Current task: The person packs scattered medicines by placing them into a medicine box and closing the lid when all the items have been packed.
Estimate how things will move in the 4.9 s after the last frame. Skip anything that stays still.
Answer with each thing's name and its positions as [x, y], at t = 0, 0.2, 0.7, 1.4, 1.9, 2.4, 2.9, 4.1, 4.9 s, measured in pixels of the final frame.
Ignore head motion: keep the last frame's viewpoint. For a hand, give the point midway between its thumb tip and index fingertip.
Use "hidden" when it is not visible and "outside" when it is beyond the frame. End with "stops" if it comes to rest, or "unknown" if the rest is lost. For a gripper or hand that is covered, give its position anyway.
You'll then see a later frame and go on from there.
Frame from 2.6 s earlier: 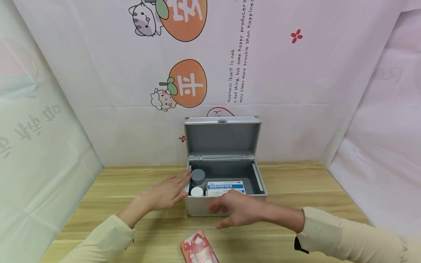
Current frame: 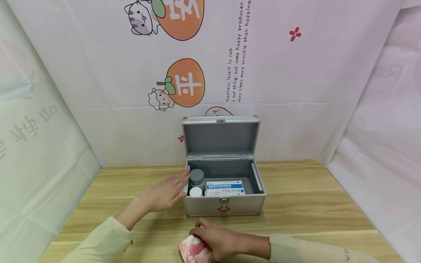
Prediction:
red and white medicine carton: [195, 251] [195, 251] [194, 250] [202, 248] [213, 241] [220, 235] [225, 229] [232, 209] [235, 197]
right hand: [203, 250] [202, 249] [203, 248] [209, 245] [217, 233] [225, 227] [230, 221] [236, 200] [239, 188]

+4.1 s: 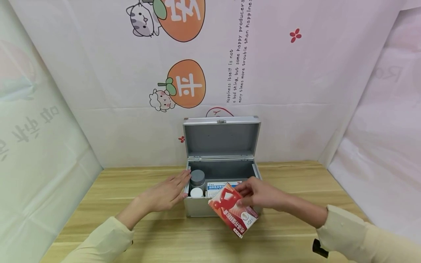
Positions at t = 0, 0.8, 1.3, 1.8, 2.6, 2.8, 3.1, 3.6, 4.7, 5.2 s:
red and white medicine carton: [234, 210] [236, 198] [238, 190] [239, 185] [237, 177] [235, 175] [235, 175] [234, 175] [228, 185] [228, 186]
right hand: [237, 201] [240, 189] [241, 180] [242, 175] [239, 167] [237, 167] [237, 167] [235, 167] [228, 181] [227, 180]

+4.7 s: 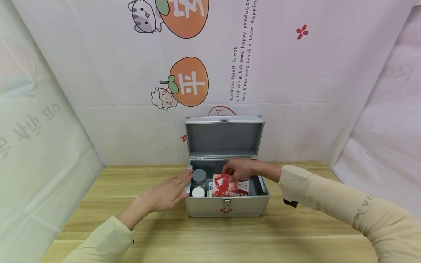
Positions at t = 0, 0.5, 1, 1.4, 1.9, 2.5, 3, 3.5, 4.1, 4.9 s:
right hand: [230, 181] [229, 180] [230, 178] [235, 176] [245, 178] [264, 162] [272, 154] [270, 141] [263, 140] [262, 141]

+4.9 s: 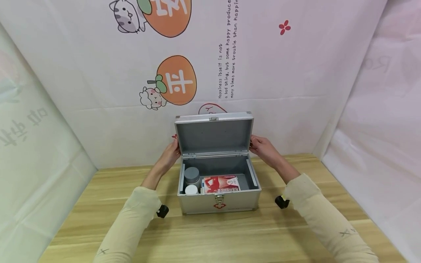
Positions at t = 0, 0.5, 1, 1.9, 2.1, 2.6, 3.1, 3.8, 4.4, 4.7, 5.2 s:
silver medicine case lid: [214, 133] [215, 135] [216, 138] [216, 142] [216, 144] [217, 149] [217, 153] [217, 158] [217, 162] [217, 164] [217, 165]
left hand: [184, 137] [184, 137] [184, 139] [185, 145] stops
right hand: [252, 137] [253, 137] [253, 140] [253, 142] [254, 144] [253, 147] [250, 150] [253, 150] [255, 150] [255, 152] [256, 156]

